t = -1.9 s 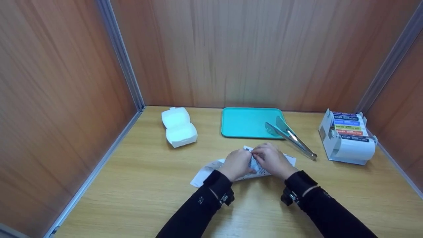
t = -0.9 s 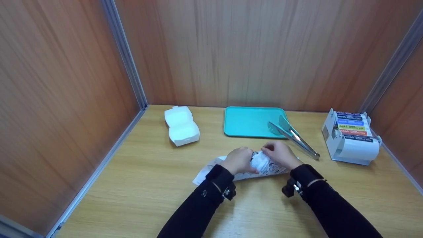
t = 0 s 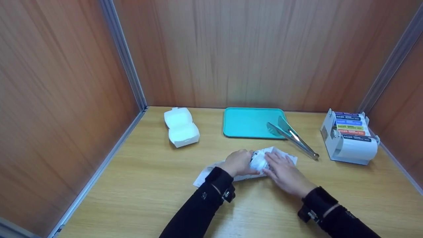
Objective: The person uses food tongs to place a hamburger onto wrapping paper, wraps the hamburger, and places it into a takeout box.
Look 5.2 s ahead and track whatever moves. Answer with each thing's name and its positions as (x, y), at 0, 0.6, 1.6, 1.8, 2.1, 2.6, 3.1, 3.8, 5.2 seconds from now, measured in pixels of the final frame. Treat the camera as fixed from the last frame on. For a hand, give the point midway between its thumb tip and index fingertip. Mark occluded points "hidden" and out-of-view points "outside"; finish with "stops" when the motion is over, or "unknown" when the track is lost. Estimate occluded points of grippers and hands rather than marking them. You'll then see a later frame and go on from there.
hamburger in white printed wrapping paper: (256, 164) (257, 165) (257, 166) (257, 166) (257, 166) (256, 166) (256, 166) (253, 168) (239, 168)
left hand: (253, 164) (251, 168) (251, 167) (251, 167) (251, 167) (250, 170) (250, 170) (249, 171) (237, 157)
right hand: (262, 161) (289, 165) (288, 155) (283, 156) (284, 159) (285, 154) (280, 149) (253, 148) (239, 168)

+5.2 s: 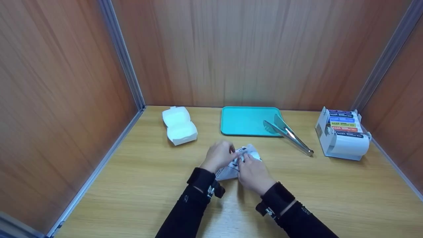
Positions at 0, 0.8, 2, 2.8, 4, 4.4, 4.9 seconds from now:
hamburger in white printed wrapping paper: (237, 164) (240, 162) (243, 158) (240, 164) (245, 164) stops
left hand: (234, 154) (249, 143) (242, 141) (243, 157) stops
right hand: (237, 164) (237, 166) (240, 166) (242, 166) (259, 169) (260, 172) (260, 174)

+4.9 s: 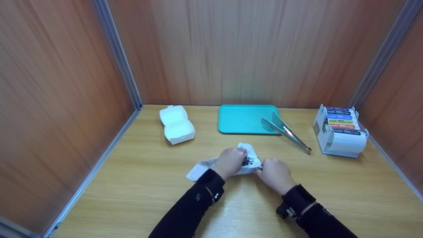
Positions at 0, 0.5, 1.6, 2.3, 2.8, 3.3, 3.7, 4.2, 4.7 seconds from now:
left hand: (239, 158) (240, 157) (238, 157) (242, 155) (239, 140) (246, 142) unknown
right hand: (258, 172) (261, 172) (263, 170) (246, 160) (241, 166) (242, 167) (245, 168) (247, 174) (270, 177)

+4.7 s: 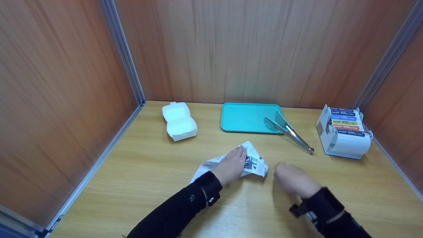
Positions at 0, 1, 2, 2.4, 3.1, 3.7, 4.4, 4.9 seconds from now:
hamburger in white printed wrapping paper: (246, 161) (239, 162) (238, 162) (236, 162) stops
left hand: (241, 157) (231, 154) (231, 153) (230, 153) (221, 151) (193, 157) (209, 137) (228, 165)
right hand: (272, 176) (248, 153) (246, 151) (236, 152) (233, 162) stops

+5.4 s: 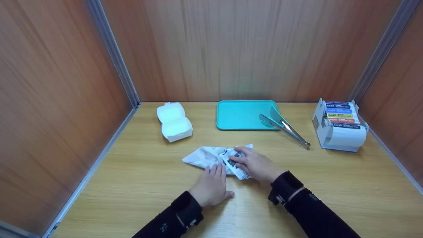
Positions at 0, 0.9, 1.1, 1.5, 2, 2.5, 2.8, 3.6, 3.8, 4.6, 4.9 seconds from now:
hamburger in white printed wrapping paper: (229, 160) (230, 160) (230, 160) (229, 161) (229, 162) (230, 161) (232, 161) (240, 162) stops
left hand: (226, 180) (229, 155) (225, 154) (197, 156) (186, 161) (197, 145) (207, 138) (247, 146) (244, 143) (256, 157) (257, 160)
right hand: (229, 161) (230, 162) (230, 163) (228, 163) (229, 163) (228, 164) (229, 164) (234, 160) (235, 158) (252, 153) (254, 153)

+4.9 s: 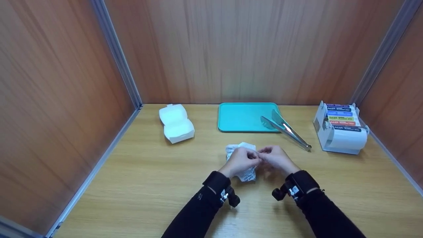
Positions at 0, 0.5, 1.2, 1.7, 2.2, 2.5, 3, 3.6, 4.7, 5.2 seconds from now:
left hand: (258, 162) (247, 159) (241, 157) (228, 146) (229, 145) (229, 142) (224, 148) (222, 152) (219, 168) (226, 157)
right hand: (255, 155) (253, 160) (240, 158) (234, 162) stops

